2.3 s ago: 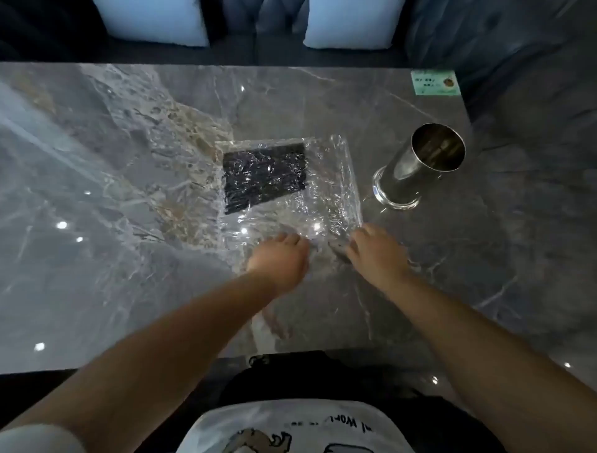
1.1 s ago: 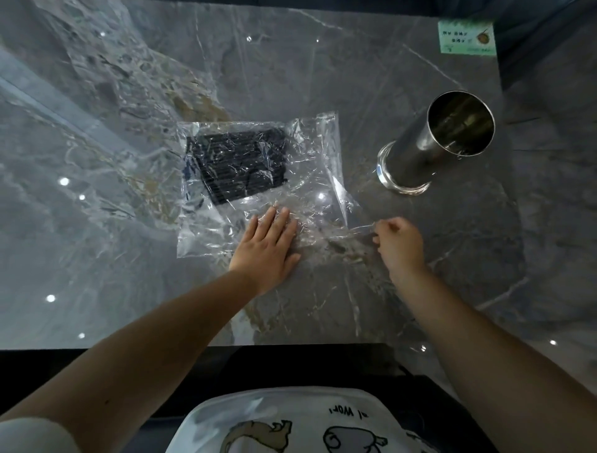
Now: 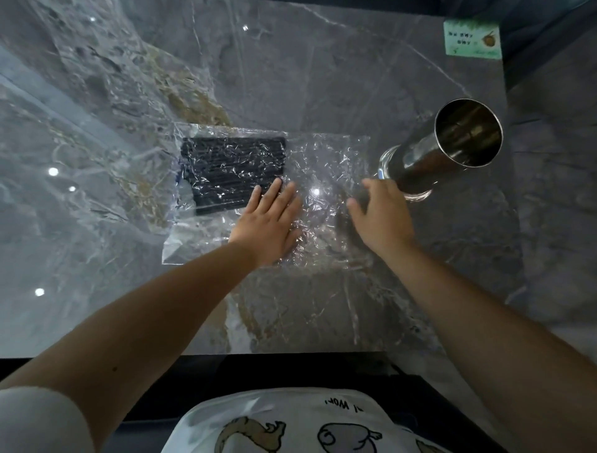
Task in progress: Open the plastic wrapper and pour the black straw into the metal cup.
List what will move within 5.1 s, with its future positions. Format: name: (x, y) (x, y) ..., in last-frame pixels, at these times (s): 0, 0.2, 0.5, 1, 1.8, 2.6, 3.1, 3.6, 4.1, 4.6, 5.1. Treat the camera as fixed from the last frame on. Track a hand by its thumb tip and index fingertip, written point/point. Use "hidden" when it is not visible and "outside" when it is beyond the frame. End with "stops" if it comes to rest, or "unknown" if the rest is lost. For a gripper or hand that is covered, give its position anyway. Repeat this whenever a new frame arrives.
clear plastic wrapper: (271, 198) (270, 198) (266, 221) (271, 296) (297, 250) (407, 145) outside outside outside outside outside
large bundle of black straws: (233, 171) (230, 174) (216, 203) (217, 287) (236, 316) (317, 225) (299, 75) (330, 64) (353, 36) (465, 108) (470, 121)
left hand: (300, 227)/(298, 193) (266, 251)/(264, 217) (226, 296)/(225, 258) (187, 373)/(203, 345) (143, 172)/(158, 156) unknown
right hand: (351, 199)/(362, 187) (308, 267)/(310, 237) (299, 308)/(305, 266) (319, 376)/(309, 354) (495, 201)/(474, 186) outside/(457, 26) unknown

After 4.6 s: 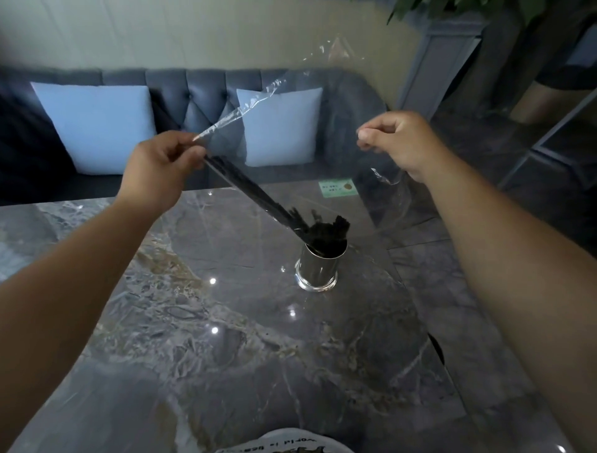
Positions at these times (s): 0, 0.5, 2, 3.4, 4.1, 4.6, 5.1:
clear plastic wrapper: (308, 149) (319, 146) (242, 85) (196, 316) (195, 306) (192, 301) (185, 294)
large bundle of black straws: (312, 229) (324, 234) stops
left hand: (200, 148)/(205, 144) (218, 119)/(227, 121) (55, 32)/(64, 37) (136, 304)/(135, 304) (166, 322)/(161, 299) (164, 318)/(158, 294) (226, 292)/(224, 278)
right hand: (359, 134)/(357, 136) (384, 139)/(380, 141) (335, 62)/(330, 65) (242, 277)/(252, 271) (223, 314)/(224, 286) (227, 310)/(235, 286) (283, 294)/(283, 296)

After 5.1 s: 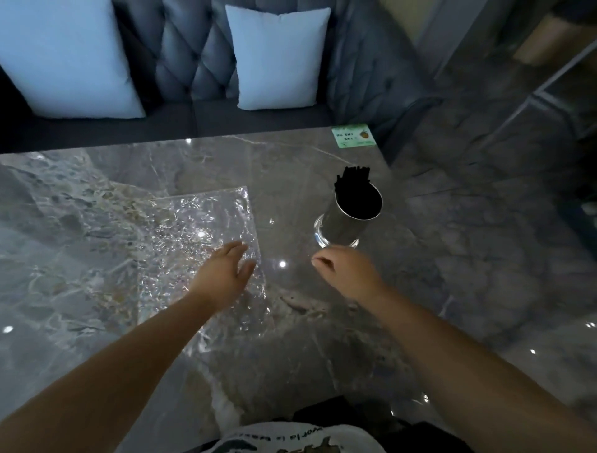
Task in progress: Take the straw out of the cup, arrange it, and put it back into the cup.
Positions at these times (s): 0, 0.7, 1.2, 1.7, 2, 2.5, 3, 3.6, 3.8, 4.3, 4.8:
large bundle of black straws: (356, 191) (353, 200) (358, 200) (363, 196) (363, 199) (369, 198) (370, 197) (431, 199) stops
small bunch of black straws: hidden hidden hidden hidden hidden (379, 187) (383, 189) (373, 197) (352, 229) stops
left hand: (252, 259)/(246, 243) (338, 195)/(336, 192) (325, 208)/(332, 192) (374, 221)/(330, 195) (351, 202)/(339, 196) (354, 199)/(341, 195) (357, 207)/(335, 194) (373, 195)/(383, 196) (351, 225)/(359, 224) (354, 221)/(361, 220) (352, 220)/(359, 219)
right hand: (315, 260)/(315, 262) (365, 195)/(359, 187) (355, 199)/(355, 189) (359, 197)/(352, 188) (365, 200)/(359, 190) (373, 188)/(373, 184) (384, 180)/(383, 175) (393, 134)/(388, 136) (375, 196)/(368, 187) (368, 190)/(369, 190) (366, 189)/(366, 191)

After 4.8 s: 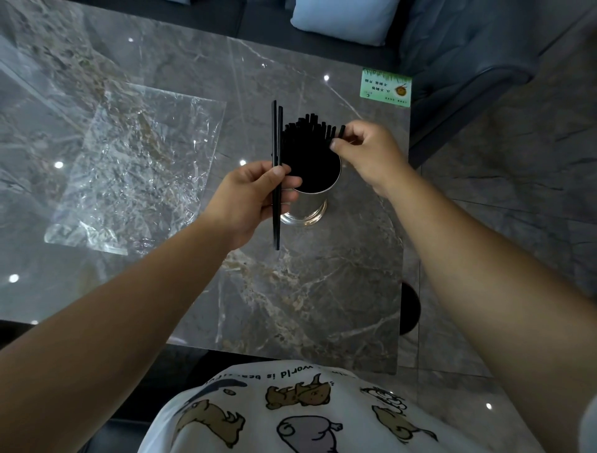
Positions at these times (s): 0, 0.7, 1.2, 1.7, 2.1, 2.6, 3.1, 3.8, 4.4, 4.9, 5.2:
large bundle of black straws: (311, 153) (311, 153) (311, 153) (311, 153) (305, 153) (304, 154) (304, 150) (300, 152) (310, 150) (305, 150) (290, 148)
small bunch of black straws: (277, 175) (276, 156) (284, 185) (269, 215) (266, 216) (263, 201) (252, 202) (253, 201) (257, 205) (260, 200) (255, 205)
single black straw: (340, 136) (361, 96) (300, 200) hidden hidden hidden hidden hidden hidden hidden hidden
left hand: (280, 169)/(289, 172) (281, 152)/(288, 156) (289, 183)/(302, 184) (273, 207)/(284, 206) (266, 206)/(276, 207) (265, 190)/(273, 190) (254, 193)/(264, 192) (253, 191)/(262, 190) (257, 195)/(267, 194) (260, 191)/(270, 190) (256, 196)/(265, 195)
right hand: (331, 143)/(332, 146) (376, 63)/(385, 62) (306, 151)/(309, 151) (301, 147)/(299, 146) (323, 150)/(322, 125) (291, 150)/(296, 113) (301, 161)/(320, 97) (280, 134)/(299, 97) (319, 162)/(347, 127) (309, 144)/(308, 126) (316, 135)/(337, 101)

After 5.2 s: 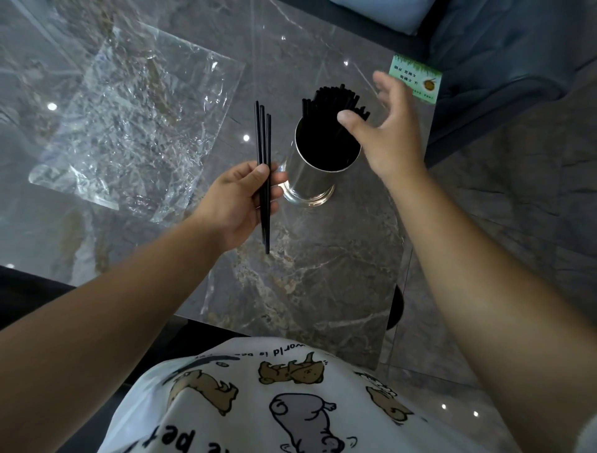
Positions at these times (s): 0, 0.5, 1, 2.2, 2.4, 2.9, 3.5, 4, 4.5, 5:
small bunch of black straws: (264, 177) (258, 177) (268, 139) (272, 206) (274, 202) (285, 179) (287, 192) (286, 190) (287, 190) (282, 185)
single black straw: hidden (314, 107) (361, 94) hidden hidden hidden hidden hidden hidden hidden
single black straw: hidden hidden hidden (343, 108) (350, 103) (329, 178) hidden hidden hidden hidden
left hand: (267, 168)/(276, 168) (261, 167)/(270, 168) (270, 133)/(280, 137) (279, 195)/(288, 196) (280, 191)/(290, 191) (291, 174)/(300, 173) (296, 186)/(307, 185) (294, 181)/(304, 181) (293, 180)/(304, 179) (289, 174)/(298, 173)
right hand: (343, 113)/(370, 80) (309, 107)/(331, 124) outside/(430, 9) (344, 95)/(343, 99) (361, 79)/(357, 82) (370, 98)/(360, 102) (306, 135)/(303, 136) (342, 120)/(345, 120) (333, 121)/(341, 103) (339, 113)/(336, 96)

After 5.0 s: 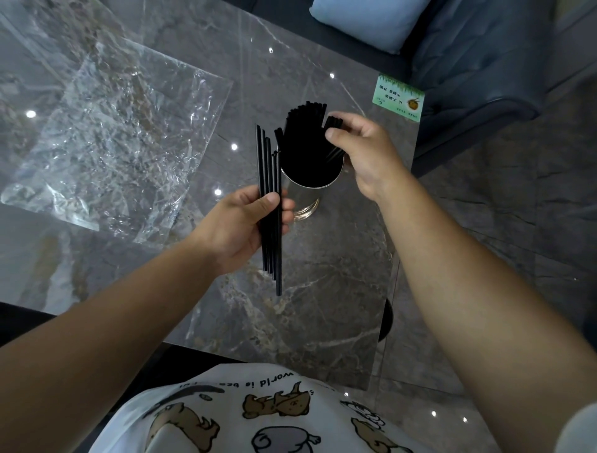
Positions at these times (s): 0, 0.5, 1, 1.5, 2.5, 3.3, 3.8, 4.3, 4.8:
large bundle of black straws: (311, 143) (296, 137) stops
small bunch of black straws: (271, 207) (276, 199) (283, 195) (208, 187) (170, 202) (249, 199) (304, 162) (338, 96) (353, 90)
left hand: (278, 197)/(287, 196) (286, 193)/(295, 190) (294, 189)/(311, 188) (212, 184)/(242, 183) (182, 196)/(206, 204) (233, 220)/(240, 239) (230, 108)/(257, 190) (377, 52)/(388, 60) (398, 50)/(406, 38)
right hand: (326, 135)/(324, 118) (333, 119)/(341, 107) (278, 143)/(281, 158) (212, 95)/(213, 114) (163, 50)/(179, 70) (307, 150)/(299, 137) (289, 157)/(274, 147) (288, 123)/(280, 113) (330, 105)/(336, 115)

